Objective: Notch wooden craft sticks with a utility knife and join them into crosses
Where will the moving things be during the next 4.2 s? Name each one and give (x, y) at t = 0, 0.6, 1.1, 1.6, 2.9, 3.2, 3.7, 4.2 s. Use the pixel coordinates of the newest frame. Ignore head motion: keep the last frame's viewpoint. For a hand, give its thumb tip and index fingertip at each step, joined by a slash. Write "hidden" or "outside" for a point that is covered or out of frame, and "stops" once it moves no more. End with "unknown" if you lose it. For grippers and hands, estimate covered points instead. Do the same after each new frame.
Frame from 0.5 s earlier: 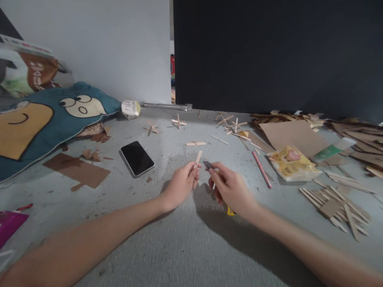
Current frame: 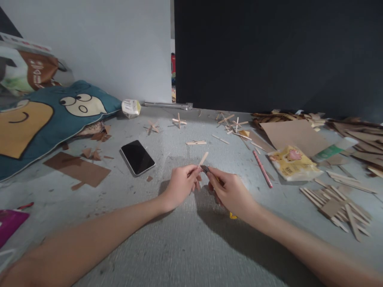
yellow and black utility knife: (219, 194) (218, 199) (221, 198) (220, 201) (228, 201) (230, 203) (230, 202) (226, 200)
left hand: (203, 167)/(201, 180) (201, 171)/(200, 183) (201, 170)/(202, 180) (201, 169)/(202, 178) (206, 167)/(204, 179) (207, 167)/(204, 179) (206, 167)/(203, 178) (204, 165)/(204, 171)

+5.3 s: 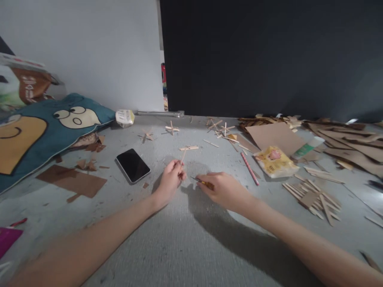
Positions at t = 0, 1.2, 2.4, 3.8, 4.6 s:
yellow and black utility knife: (211, 186) (208, 203) stops
wooden craft stick: (182, 160) (180, 159) (192, 165) (191, 165) (194, 166)
wooden craft stick: (190, 148) (190, 149) (191, 173) stops
left hand: (184, 160)/(183, 166) (181, 158)/(181, 165) (189, 168)/(196, 167) (193, 173)/(197, 167) (191, 178)/(198, 164)
right hand: (199, 185)/(198, 191) (192, 150)/(194, 150) (192, 170)/(195, 183) (191, 171)/(196, 183) (193, 170)/(199, 182)

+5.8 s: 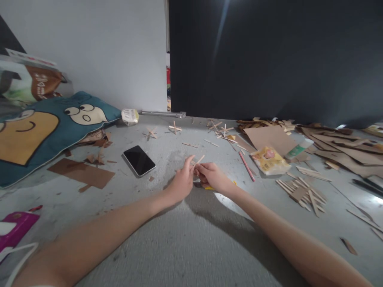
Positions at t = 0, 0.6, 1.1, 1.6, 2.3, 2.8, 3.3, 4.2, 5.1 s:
wooden craft stick: (195, 163) (194, 161) (197, 165) (194, 160) (194, 162) (198, 160) (199, 161) (199, 161) (200, 156)
left hand: (193, 170)/(197, 157) (193, 160)/(191, 158) (200, 169)/(196, 178) (197, 163)/(196, 169) (199, 163)/(195, 174) (199, 165)/(194, 153) (200, 165)/(196, 161) (199, 168)/(199, 163) (200, 165)/(200, 166)
right hand: (192, 163)/(200, 174) (199, 162)/(200, 171) (200, 163)/(199, 165) (199, 165)/(197, 163) (201, 169)/(196, 166) (203, 166)/(200, 166) (202, 168)/(201, 171) (202, 169)/(201, 172) (205, 162)/(204, 165)

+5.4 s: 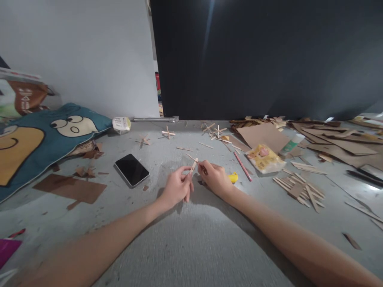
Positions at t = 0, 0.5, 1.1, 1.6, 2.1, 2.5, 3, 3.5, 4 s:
wooden craft stick: (193, 167) (194, 167) (185, 161) (183, 159) (183, 159) (186, 160) (193, 167) stops
wooden craft stick: (195, 160) (196, 159) (193, 164) (190, 168) stops
left hand: (196, 171)/(196, 170) (196, 175)/(197, 171) (185, 166)/(186, 162) (183, 164)/(183, 157) (183, 164)/(184, 160) (183, 165)/(187, 161) (189, 175)/(195, 166) (191, 168)/(188, 158) (192, 167)/(192, 176)
right hand: (200, 166)/(199, 169) (199, 165)/(200, 169) (195, 168)/(196, 175) (193, 171)/(196, 179) (194, 170)/(196, 177) (194, 171)/(197, 179) (194, 170)/(194, 177) stops

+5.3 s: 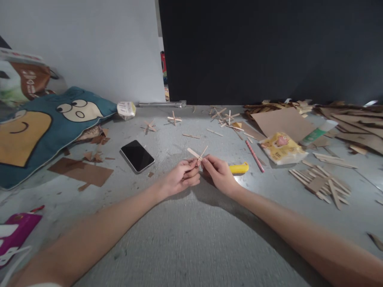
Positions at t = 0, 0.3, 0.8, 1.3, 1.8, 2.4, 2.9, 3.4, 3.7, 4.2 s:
yellow and black utility knife: (235, 169) (235, 169) (235, 169) (235, 169) (235, 169) (235, 169) (235, 169) (235, 169) (221, 170) (220, 159)
wooden craft stick: (200, 156) (200, 155) (201, 155) (202, 155) (200, 156) (200, 156) (171, 141) (175, 146) stops
wooden craft stick: (197, 155) (197, 155) (196, 155) (197, 155) (196, 157) (195, 157) (199, 153) (194, 156) (183, 150) (190, 152)
left hand: (199, 161)/(198, 167) (200, 164)/(196, 166) (202, 162)/(196, 168) (204, 165)/(197, 170) (201, 170)/(196, 171) (200, 159)/(198, 172) (173, 147)/(176, 154) (201, 159)/(203, 164) (191, 149)/(188, 158) (198, 156)/(197, 156)
right hand: (202, 158)/(203, 169) (204, 157)/(202, 167) (205, 156)/(202, 167) (206, 157)/(204, 167) (204, 159)/(202, 170) (202, 160)/(202, 171) (206, 157)/(203, 167) (201, 162)/(198, 169) (206, 170)/(207, 164) (217, 160)/(211, 158)

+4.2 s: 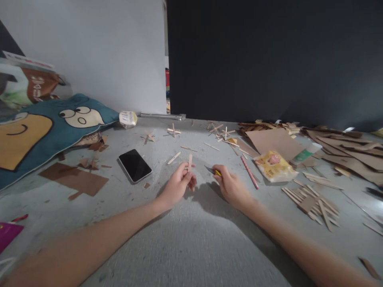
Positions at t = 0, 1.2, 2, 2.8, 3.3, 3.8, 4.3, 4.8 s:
yellow and black utility knife: (218, 173) (205, 177) stops
wooden craft stick: (190, 165) (200, 172) stops
left hand: (197, 169)/(196, 170) (199, 176)/(200, 185) stops
right hand: (215, 174)/(210, 172) (210, 180)/(199, 176) stops

